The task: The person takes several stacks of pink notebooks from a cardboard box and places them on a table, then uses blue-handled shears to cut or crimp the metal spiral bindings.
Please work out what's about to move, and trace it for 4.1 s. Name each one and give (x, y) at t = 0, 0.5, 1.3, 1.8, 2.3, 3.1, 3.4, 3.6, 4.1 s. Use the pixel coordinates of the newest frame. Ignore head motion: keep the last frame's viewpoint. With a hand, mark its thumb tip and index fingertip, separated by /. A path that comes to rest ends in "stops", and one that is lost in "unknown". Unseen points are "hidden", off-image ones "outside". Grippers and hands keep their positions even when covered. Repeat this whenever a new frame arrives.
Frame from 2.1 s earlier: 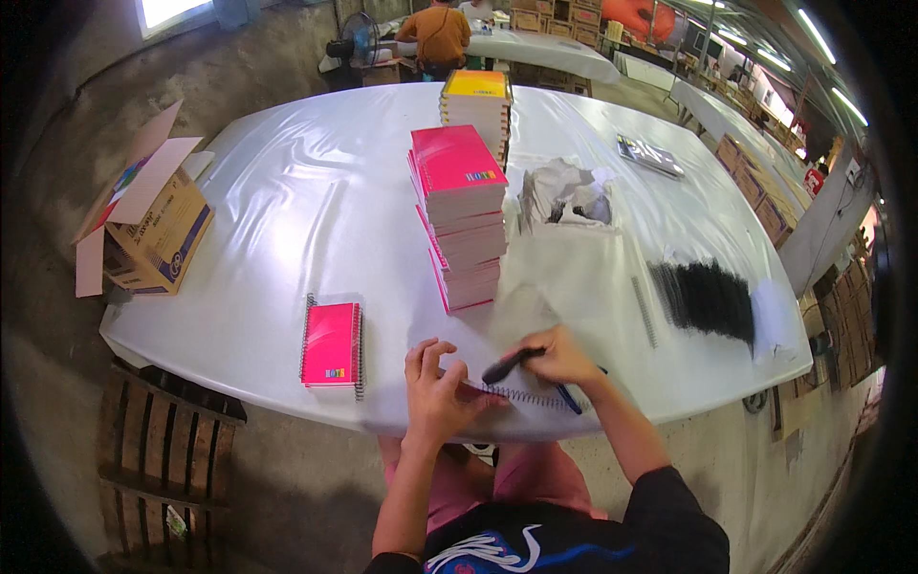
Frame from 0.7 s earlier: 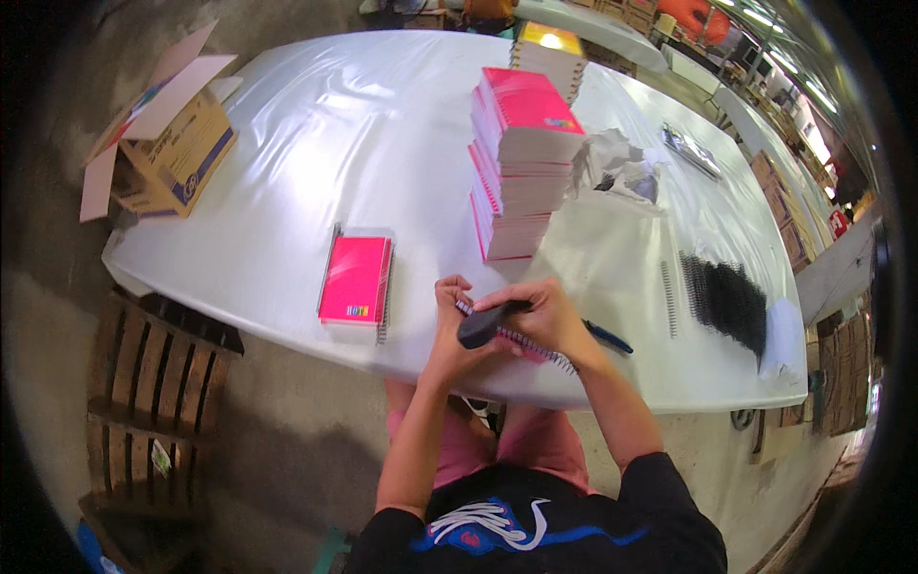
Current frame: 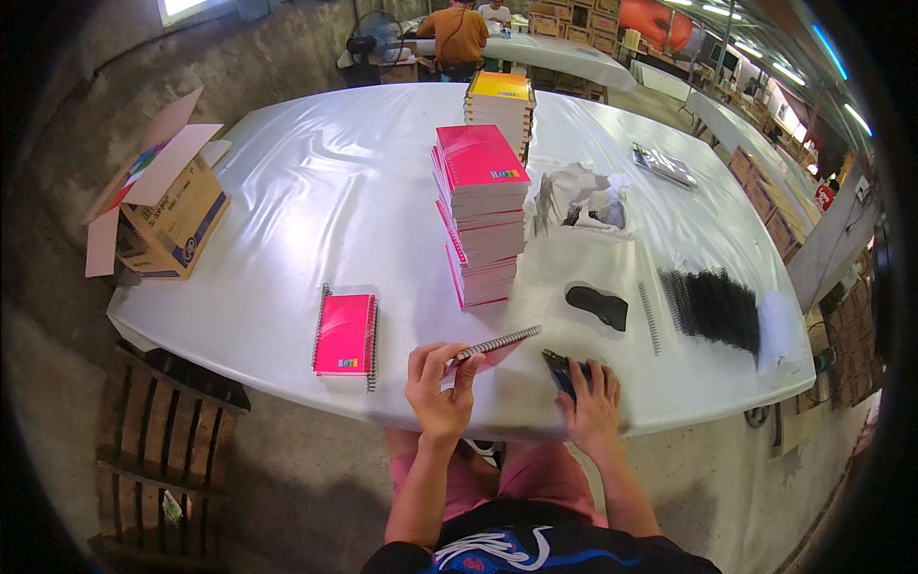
blue-handled cutters: (562, 373) (529, 392) (509, 417) (577, 379) stops
pink notebook: (491, 352) (484, 354) (459, 351) (404, 384) (355, 326) (343, 332) stops
pink notebook: (480, 155) (480, 155) (480, 155) (480, 155) (480, 155) (480, 155) (493, 153) (523, 130) (473, 369)
black spiral coil: (496, 343) (497, 344) (478, 334) (411, 367) (388, 332) (371, 340) stops
black spiral coil: (648, 317) (648, 317) (648, 317) (648, 317) (648, 317) (648, 317) (647, 310) (646, 306) (644, 296)
left hand: (475, 354)/(458, 344) (469, 367)/(459, 350) (455, 378)/(441, 369) (385, 387)/(355, 366) (339, 376)/(316, 357) (315, 385)/(288, 368) (312, 367)/(291, 353) (331, 331)/(305, 301) (479, 368)/(480, 359)
right hand: (562, 395)/(579, 356) (525, 420)/(529, 373) (521, 437)/(510, 398) (438, 405)/(413, 352) (367, 298)/(369, 276) (394, 223)/(407, 173) (506, 162)/(533, 167) (529, 160)/(552, 153) (638, 298)/(646, 288)

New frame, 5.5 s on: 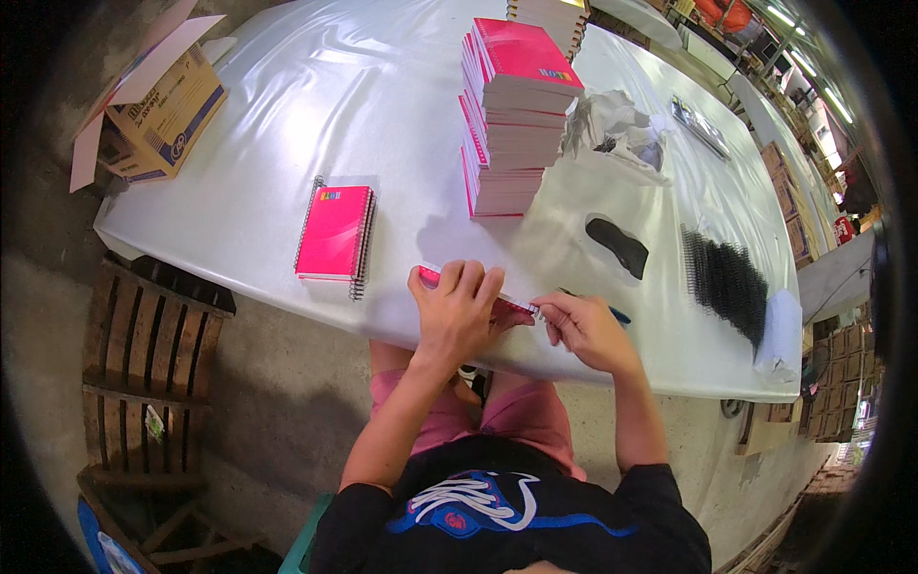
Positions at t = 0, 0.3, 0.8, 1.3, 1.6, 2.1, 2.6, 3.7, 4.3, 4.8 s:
black rubber pad: (617, 245) (609, 241) (588, 312) (533, 290) (543, 268) (490, 301) (573, 229) (601, 241) stops
blue-handled cutters: (612, 311) (612, 311) (612, 311) (612, 311) (612, 311) (612, 311) (612, 311) (527, 343) (585, 325) (619, 317)
pink notebook: (483, 297) (490, 306) (495, 312) (486, 295) (495, 303) (465, 288) (499, 305) (506, 268) (446, 289) (350, 242)
black spiral coil: (542, 313) (564, 346) (567, 347) (550, 329) (541, 320) (521, 317) (515, 303) (522, 266) (450, 259) (304, 230)
left hand: (525, 324)/(495, 277) (524, 327)/(489, 290) (517, 329)/(492, 293) (514, 320)/(482, 281) (509, 312)/(467, 266) (507, 311)/(450, 259) (492, 289)/(458, 263) (496, 301)/(498, 276) (380, 296)/(359, 269) (312, 299)/(292, 276)
right hand: (540, 320)/(536, 297) (620, 256)/(609, 229) (567, 308)/(553, 300) (548, 294)/(534, 278) (531, 283)/(516, 268) (505, 282)/(488, 270) (588, 249)/(585, 226) (517, 359)/(522, 319) (570, 339)/(592, 302) (374, 227)/(387, 175)

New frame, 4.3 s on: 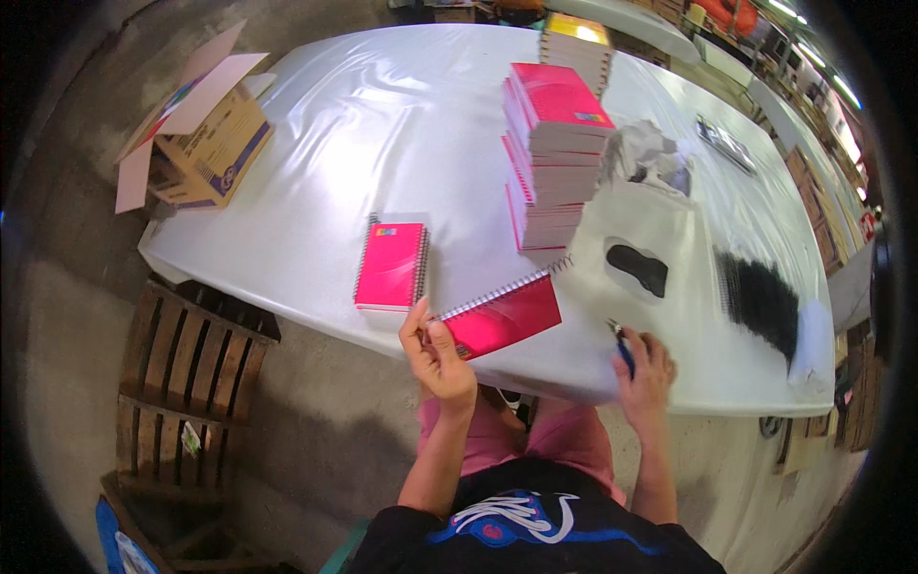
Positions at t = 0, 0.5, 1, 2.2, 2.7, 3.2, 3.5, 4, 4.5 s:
blue-handled cutters: (624, 349) (659, 344) stops
pink notebook: (498, 319) (401, 277) (396, 268) (391, 262) stops
pink notebook: (562, 96) (562, 96) (562, 96) (588, 77) (538, 313) (543, 329) (536, 323) stops
black spiral coil: (502, 291) (375, 263) (373, 259) hidden (363, 255) stops
black spiral coil: hidden hidden hidden hidden hidden (720, 268) (724, 277) (606, 321) (611, 315)
left hand: (438, 326)/(418, 301) (373, 328)/(353, 306) (391, 308)/(371, 281) (417, 259)/(368, 213) (519, 313)/(532, 305) (568, 331)/(543, 316) (569, 327)/(548, 313) (572, 328)/(553, 312) (574, 329)/(555, 309)
right hand: (611, 362)/(630, 327) (431, 262)/(440, 215) (419, 242)/(420, 223) (600, 136)/(631, 113) (701, 268)/(722, 248) (721, 272)/(722, 265) (730, 264)/(728, 249) (594, 324)/(592, 313) (600, 322)/(597, 308)

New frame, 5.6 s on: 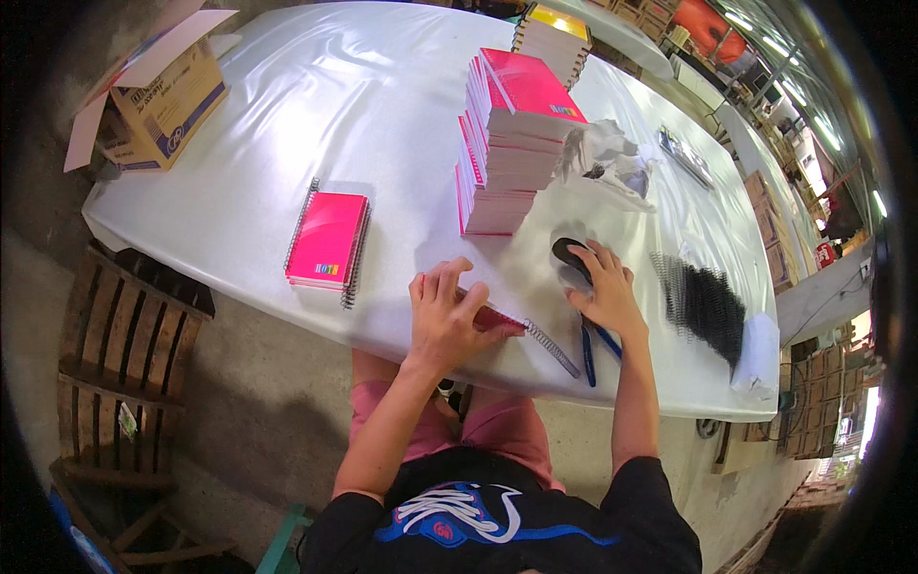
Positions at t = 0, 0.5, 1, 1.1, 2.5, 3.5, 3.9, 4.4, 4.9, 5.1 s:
black rubber pad: (572, 255) (551, 336) (519, 289) (531, 288) (606, 262) stops
blue-handled cutters: (592, 340) (592, 340) (592, 340) (592, 340) (586, 335) (548, 336) (550, 341) (521, 340) (516, 359) (513, 386)
pink notebook: (483, 314) (488, 320) (487, 315) (494, 318) (509, 303) (514, 300) (507, 302) (497, 297) (500, 304) (498, 297)
black spiral coil: (552, 349) (547, 348) (532, 336) (536, 338) (519, 286) (529, 284) (523, 284) (509, 287) (516, 290) (519, 294)
left hand: (513, 329)/(484, 299) (506, 337)/(481, 303) (505, 335)/(473, 297) (506, 333)/(472, 293) (478, 290)/(465, 269) (491, 304)/(401, 258) (486, 302)/(404, 262) (463, 312)/(411, 278) (475, 322)/(453, 299) (475, 329)/(479, 318)
right hand: (582, 282)/(574, 262) (549, 322)/(532, 306) (529, 294)/(512, 280) (531, 299)/(515, 285) (576, 354)/(595, 325) (516, 363)/(529, 319) (521, 367)/(533, 323) (502, 367)/(507, 325) (502, 380)/(503, 332) (522, 386)/(506, 348)

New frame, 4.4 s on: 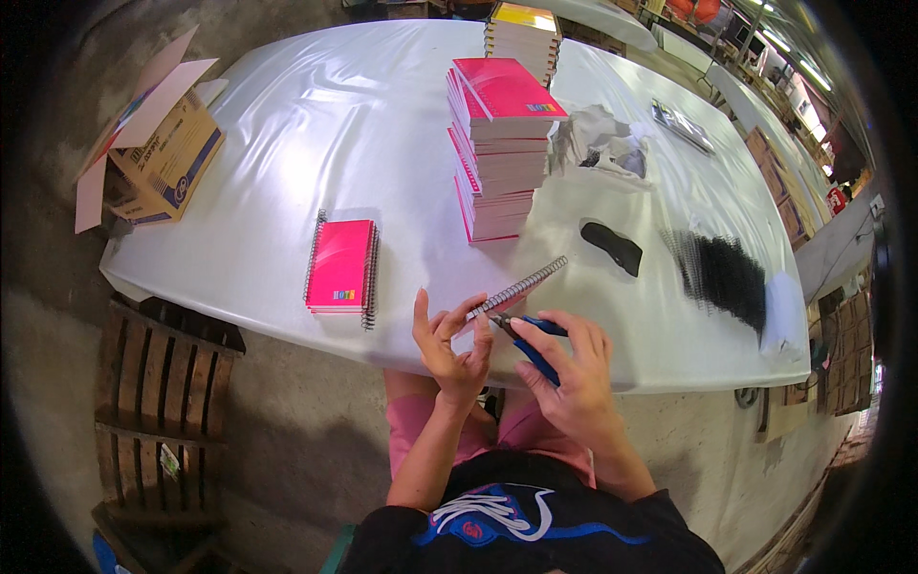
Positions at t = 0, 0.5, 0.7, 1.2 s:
blue-handled cutters: (529, 339) (526, 358) (530, 384) (595, 332)
pink notebook: (508, 298) (510, 306) (507, 299) (465, 299)
black spiral coil: (518, 287) (523, 290) (528, 293) (466, 266)
left hand: (478, 318)/(422, 293) (490, 327)/(463, 308) (491, 333)/(491, 322) (407, 304)/(370, 279)
right hand: (521, 366)/(519, 325) (521, 379)/(516, 333) (541, 383)/(522, 347) (587, 344)/(606, 309)

